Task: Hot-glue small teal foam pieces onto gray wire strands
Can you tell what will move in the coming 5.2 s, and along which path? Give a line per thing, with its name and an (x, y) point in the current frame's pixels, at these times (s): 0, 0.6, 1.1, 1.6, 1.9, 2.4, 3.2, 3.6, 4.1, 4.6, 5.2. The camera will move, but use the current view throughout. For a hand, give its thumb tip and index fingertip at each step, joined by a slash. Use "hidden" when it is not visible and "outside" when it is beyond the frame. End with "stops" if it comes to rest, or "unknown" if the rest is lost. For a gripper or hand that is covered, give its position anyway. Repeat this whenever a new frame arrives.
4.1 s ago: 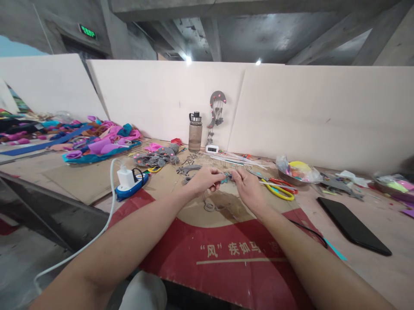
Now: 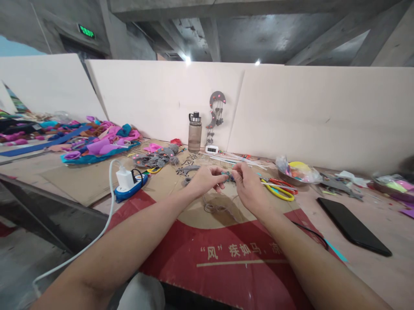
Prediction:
gray strand with small teal foam piece: (228, 176) (224, 174) (227, 178) (227, 173) (229, 172) (224, 175) (226, 172) (225, 168) (225, 169) (228, 172) (223, 170)
left hand: (229, 177)/(228, 177) (224, 176)/(224, 175) (228, 181)/(226, 181) (230, 175)/(223, 176) (233, 174)/(226, 172) (226, 169)/(223, 175) (225, 171)/(221, 167) (227, 171)/(222, 168) (229, 174)/(222, 171) (230, 176)/(224, 173) (226, 174)/(220, 171)
right hand: (234, 172)/(233, 173) (234, 174)/(232, 175) (233, 174)/(232, 179) (233, 173)/(231, 177) (234, 172)/(231, 175) (230, 175)/(225, 179) (229, 175)/(230, 179) (232, 172)/(233, 179) (234, 169)/(233, 181) (234, 168)/(232, 183) (233, 167)/(227, 184)

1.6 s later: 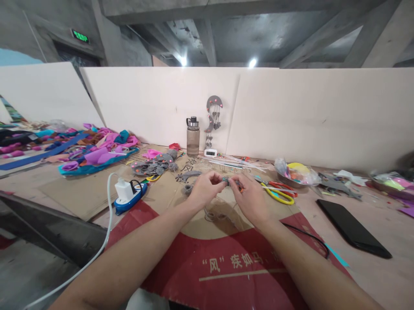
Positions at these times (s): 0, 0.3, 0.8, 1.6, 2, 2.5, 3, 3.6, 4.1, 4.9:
left hand: (229, 182)/(222, 183) (232, 183)/(225, 180) (225, 176)/(222, 182) (224, 179)/(220, 174) (226, 179)/(221, 176) (228, 182)/(221, 179) (229, 183)/(223, 180) (225, 182)/(219, 179) (226, 180)/(221, 174) (228, 178)/(223, 180)

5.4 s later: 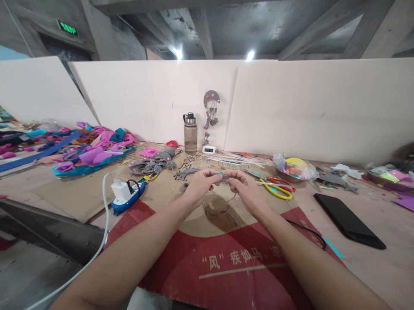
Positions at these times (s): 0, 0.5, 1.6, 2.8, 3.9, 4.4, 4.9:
gray strand with small teal foam piece: (223, 176) (222, 177) (222, 180) (222, 182) (224, 182) (215, 176) (185, 160)
left hand: (224, 177)/(222, 178) (227, 180)/(221, 179) (224, 177)/(221, 178) (224, 176)/(223, 179) (226, 181)/(226, 182) (213, 172)/(213, 174) (184, 156)/(183, 158)
right hand: (228, 180)/(225, 177) (231, 176)/(227, 176) (229, 181)/(228, 182) (228, 179)/(230, 187) (227, 181)/(227, 184) (220, 185)/(220, 181) (211, 200)/(204, 203)

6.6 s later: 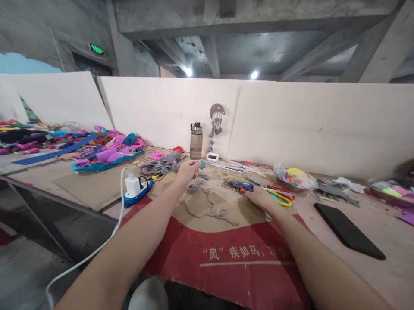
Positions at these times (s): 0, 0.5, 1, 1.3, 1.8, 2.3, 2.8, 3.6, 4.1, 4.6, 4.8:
gray strand with small teal foam piece: (202, 164) (205, 166) (209, 168) (211, 169) (211, 169) (211, 169) (210, 169) (210, 165) (223, 172) stops
blue hot glue gun: (243, 186) (240, 167) (235, 170) (234, 170) (233, 171) (233, 172) (232, 172) (243, 184) (250, 186) hidden hidden
left hand: (203, 162)/(200, 165) (206, 163)/(202, 168) (211, 164)/(206, 169) (212, 165)/(207, 170) (212, 166)/(208, 169) (212, 166)/(208, 169) (211, 165)/(208, 169) (210, 164)/(208, 166) (221, 171)/(221, 171) (225, 171)/(221, 175) (225, 172)/(221, 176)
right hand: (246, 194)/(248, 197) (235, 182)/(235, 173) (233, 183)/(233, 170) (232, 183)/(232, 172) (232, 183)/(231, 174) (232, 183)/(232, 172) (232, 184)/(232, 174) (241, 185)/(249, 186) (225, 177)/(230, 174) (229, 176)/(229, 177) (227, 177)/(227, 179)

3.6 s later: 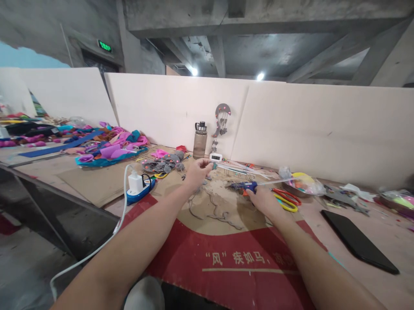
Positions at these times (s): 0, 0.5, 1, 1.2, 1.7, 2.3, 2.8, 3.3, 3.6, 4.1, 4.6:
gray strand with small teal foam piece: (215, 165) (228, 174) (228, 177) (229, 177) (229, 179) (230, 180) (232, 185) stops
blue hot glue gun: (248, 187) (257, 190) hidden hidden hidden hidden hidden hidden hidden hidden hidden
left hand: (214, 165)/(212, 167) (225, 173)/(225, 172) (230, 173)/(226, 176) (230, 174)/(225, 177) (229, 178)/(226, 180) (228, 182)/(228, 181) (233, 182)/(230, 185) (232, 182)/(231, 184) (233, 181)/(231, 184) (232, 181)/(230, 185) (232, 181)/(229, 182)
right hand: (246, 187)/(253, 189) (230, 178)/(235, 176) (234, 178)/(233, 179) (232, 179)/(231, 181) (231, 179)/(233, 183) (232, 180)/(231, 181) (235, 183)/(234, 185) stops

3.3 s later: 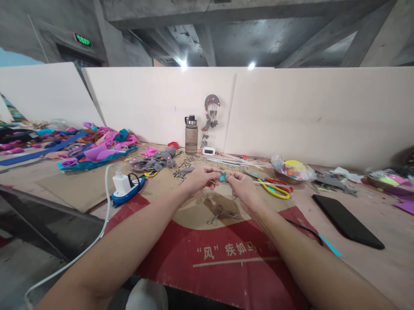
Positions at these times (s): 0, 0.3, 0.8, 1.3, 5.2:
left hand: (223, 175)/(222, 177) (223, 174)/(222, 177) (223, 173)/(221, 178) (222, 174)/(220, 175) (192, 160)/(192, 168)

